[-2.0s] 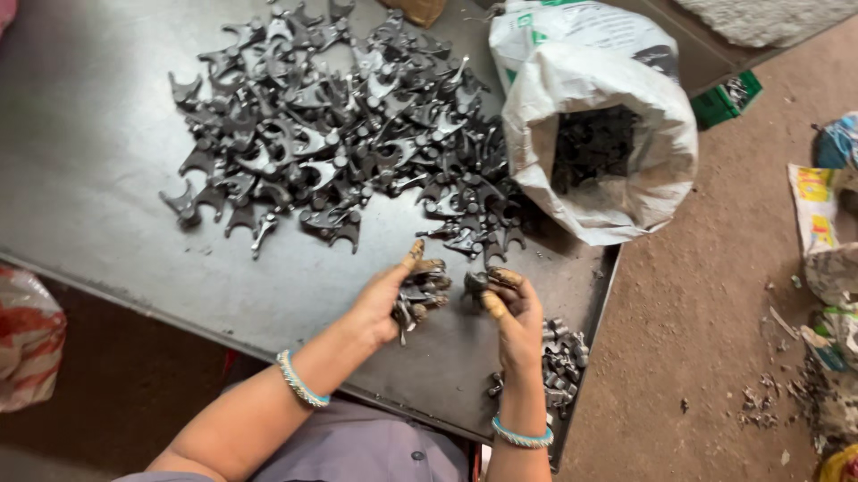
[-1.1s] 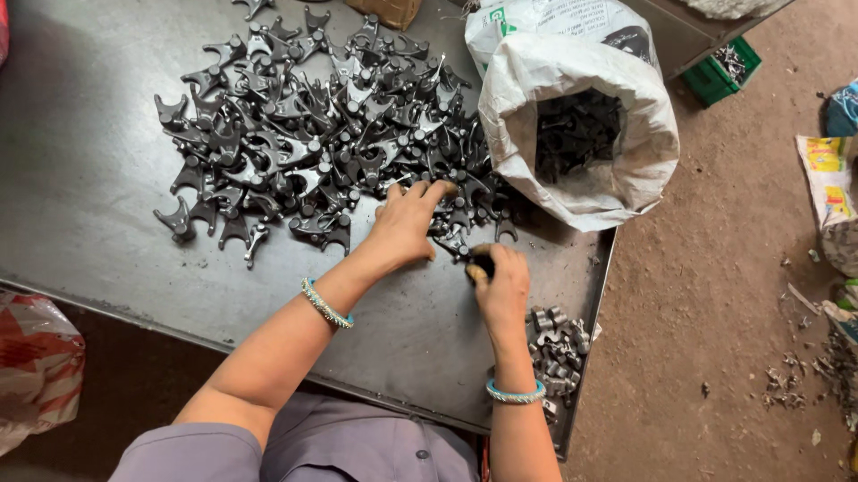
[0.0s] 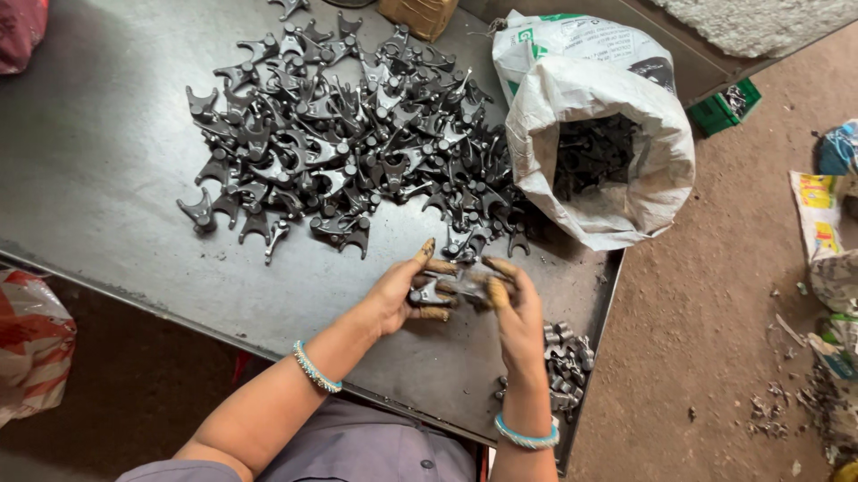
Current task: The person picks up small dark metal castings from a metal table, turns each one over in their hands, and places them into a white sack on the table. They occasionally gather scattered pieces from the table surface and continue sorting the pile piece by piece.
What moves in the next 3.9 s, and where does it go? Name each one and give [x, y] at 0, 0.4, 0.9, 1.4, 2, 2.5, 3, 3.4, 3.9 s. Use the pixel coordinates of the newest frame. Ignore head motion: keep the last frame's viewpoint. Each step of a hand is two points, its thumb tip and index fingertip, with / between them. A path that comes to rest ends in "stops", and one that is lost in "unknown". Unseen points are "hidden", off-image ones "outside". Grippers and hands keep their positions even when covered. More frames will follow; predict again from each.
bunch of dark metal fork castings: [429, 293] [419, 269] [439, 296] [401, 283] [419, 289] [426, 289] [422, 291] [409, 278] [597, 163]
dark metal fork casting: hidden [466, 280] [500, 304] [468, 277] [442, 328] [442, 328] [442, 328] [471, 309] [640, 173]
dark metal fork casting: hidden hidden hidden hidden [489, 254] [485, 299] [495, 300] hidden hidden
left hand: [429, 244]/[455, 265] [431, 240]/[447, 231] [456, 266]/[468, 272] [408, 241]/[429, 260] [429, 255]/[448, 260] [432, 259]/[451, 259] [424, 256]/[446, 264] [415, 245]/[432, 249] [619, 201]/[613, 143]
right hand: [490, 282]/[491, 264] [467, 291]/[476, 272] [523, 308]/[505, 294] [461, 282]/[474, 266] [467, 266]/[484, 241] [471, 308]/[487, 287] [469, 303]/[483, 287] [467, 320]/[480, 302] [613, 173]/[651, 152]

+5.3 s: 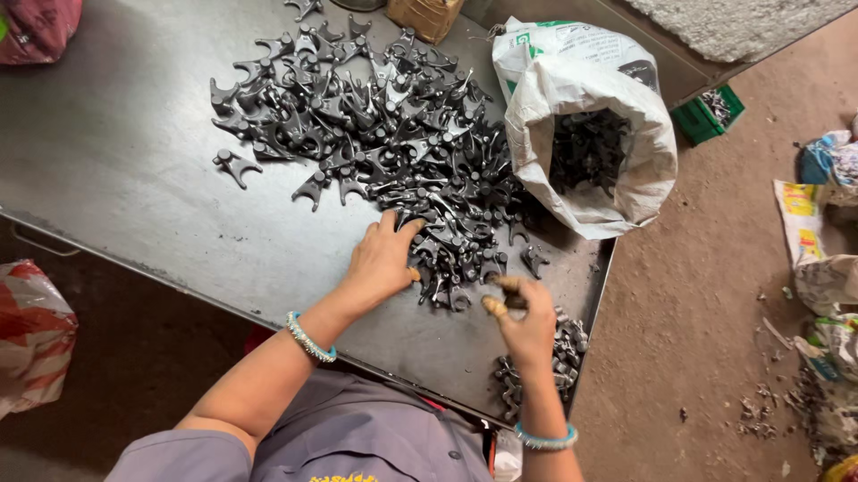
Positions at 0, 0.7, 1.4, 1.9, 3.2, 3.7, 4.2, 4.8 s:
bunch of dark metal fork castings: hidden hidden hidden [437, 255] [449, 268] [451, 282] [439, 285] [439, 266]
dark metal fork casting: hidden hidden hidden hidden [511, 314] [521, 294] [635, 350] hidden
left hand: [413, 274]/[417, 221] [446, 310]/[449, 284] [476, 280]/[468, 282] [432, 211]/[454, 239] [450, 238]/[471, 246] [460, 248]/[484, 261] [441, 251]/[460, 262] [443, 225]/[465, 236]
right hand: [480, 301]/[496, 278] [482, 337]/[502, 309] [499, 313]/[507, 295] [460, 300]/[477, 282] [526, 318]/[526, 294] [540, 294]/[544, 273] [655, 369]/[671, 368] [474, 279]/[491, 246]

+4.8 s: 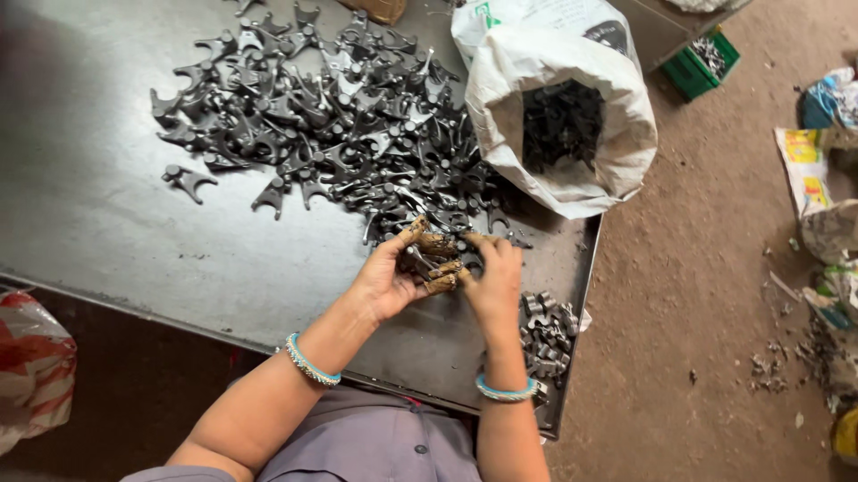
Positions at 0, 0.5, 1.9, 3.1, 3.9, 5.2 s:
bunch of dark metal fork castings: [417, 261] [420, 271] [432, 282] [409, 283] hidden hidden
left hand: [417, 218]/[442, 227] [419, 230]/[442, 237] [438, 232]/[470, 249] [413, 239]/[442, 247] [471, 174]/[482, 173] [369, 268]/[371, 254]
right hand: [459, 270]/[472, 234] [482, 321]/[489, 292] [483, 262]/[496, 236] [486, 286]/[504, 268] [509, 253]/[524, 232] [432, 265]/[445, 254]

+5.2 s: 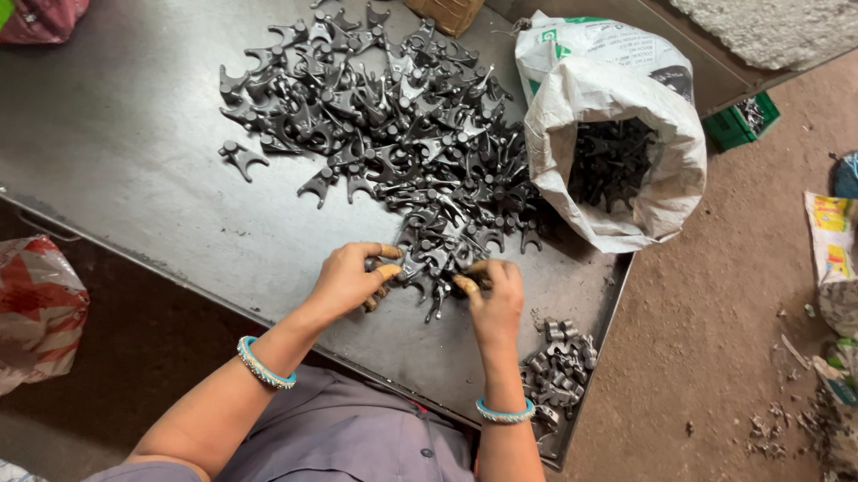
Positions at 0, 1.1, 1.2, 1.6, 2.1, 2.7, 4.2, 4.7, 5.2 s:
bunch of dark metal fork castings: [382, 272] [430, 298] [421, 298] [427, 300] [419, 291] [431, 304] [395, 280] [407, 290] [425, 291]
dark metal fork casting: hidden [480, 295] [489, 303] [488, 304] [494, 324] [497, 326] hidden hidden hidden
dark metal fork casting: hidden hidden hidden hidden hidden hidden [444, 318] [469, 327] [500, 314]
left hand: [399, 270]/[402, 257] [435, 248]/[472, 262] [431, 248]/[472, 263] [437, 255]/[473, 269] [428, 242]/[463, 257] [449, 262]/[473, 278] [403, 229]/[442, 244] [416, 240]/[451, 254] [433, 240]/[465, 260]
right hand: [459, 277]/[473, 269] [486, 308]/[497, 283] [489, 309]/[502, 291] [489, 325]/[513, 307] [484, 332]/[516, 326] [520, 324]/[510, 325] [450, 326]/[449, 302] [456, 337]/[486, 314] [524, 312]/[517, 310]

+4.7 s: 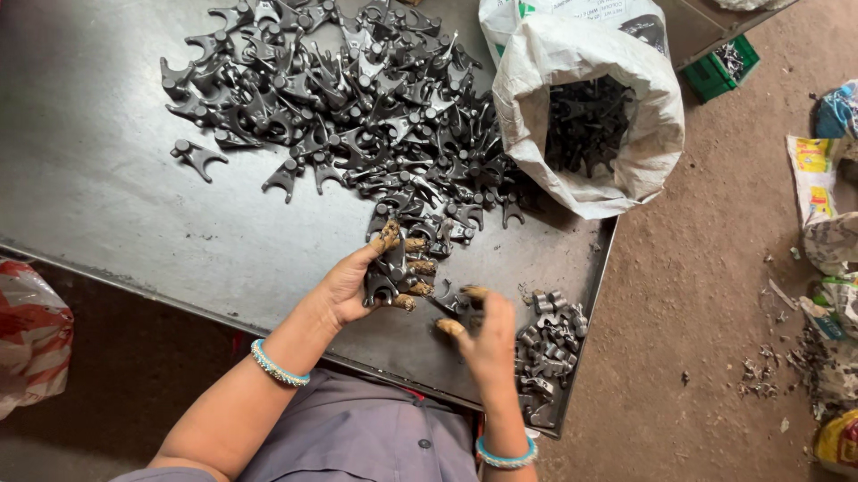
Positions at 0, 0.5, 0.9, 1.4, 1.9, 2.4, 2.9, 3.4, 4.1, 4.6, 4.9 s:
bunch of dark metal fork castings: [387, 277] [406, 276] [578, 127] hidden hidden hidden hidden hidden hidden hidden hidden
bunch of dark metal fork castings: hidden hidden hidden hidden hidden hidden hidden hidden hidden [424, 254] [427, 280]
dark metal fork casting: [456, 307] [487, 291] [612, 163] hidden hidden hidden hidden hidden hidden hidden hidden
dark metal fork casting: hidden hidden hidden [467, 262] [491, 298] hidden hidden hidden hidden hidden hidden
dark metal fork casting: hidden hidden hidden hidden hidden hidden hidden hidden [504, 273] [505, 273] [474, 273]
left hand: [391, 225]/[430, 236] [409, 223]/[445, 240] [580, 89]/[567, 78] [404, 262]/[410, 193] [460, 274]/[455, 221] [418, 231]/[441, 246] [430, 220]/[448, 237] [432, 222]/[461, 240] [441, 276]/[448, 231] [436, 236]/[443, 223] [431, 227]/[461, 245]
right hand: [444, 319]/[472, 292] [511, 287]/[504, 284] [608, 158]/[623, 152] [456, 262]/[464, 248] [514, 289]/[504, 283] [493, 252]/[499, 239] [511, 260]/[528, 240] [468, 248]/[467, 217] [502, 283]/[526, 261] [520, 277]/[524, 268] [500, 268]/[492, 261]

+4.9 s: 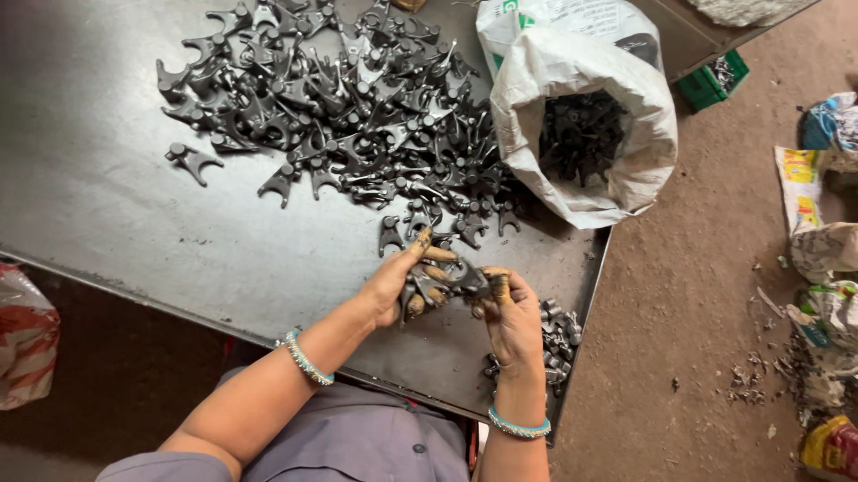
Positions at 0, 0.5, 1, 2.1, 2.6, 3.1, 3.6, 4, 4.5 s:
bunch of dark metal fork castings: [422, 287] [391, 277] [411, 293] [388, 261] [380, 255] [415, 268] [587, 153] hidden hidden
dark metal fork casting: hidden hidden hidden hidden hidden hidden [479, 299] [448, 298] [463, 297]
left hand: [426, 234]/[456, 252] [403, 226]/[425, 248] [416, 243]/[435, 266] [381, 214]/[403, 235] [366, 211]/[391, 224] [406, 217]/[439, 237] [574, 89]/[607, 100] [477, 227]/[477, 213] [413, 263]/[432, 195]
right hand: [495, 276]/[487, 269] [457, 299]/[469, 278] [447, 271]/[459, 250] [432, 278]/[460, 264] [462, 273]/[471, 261] [458, 261]/[453, 254] [481, 287]/[480, 284] [434, 303]/[453, 280] [460, 311]/[477, 288]

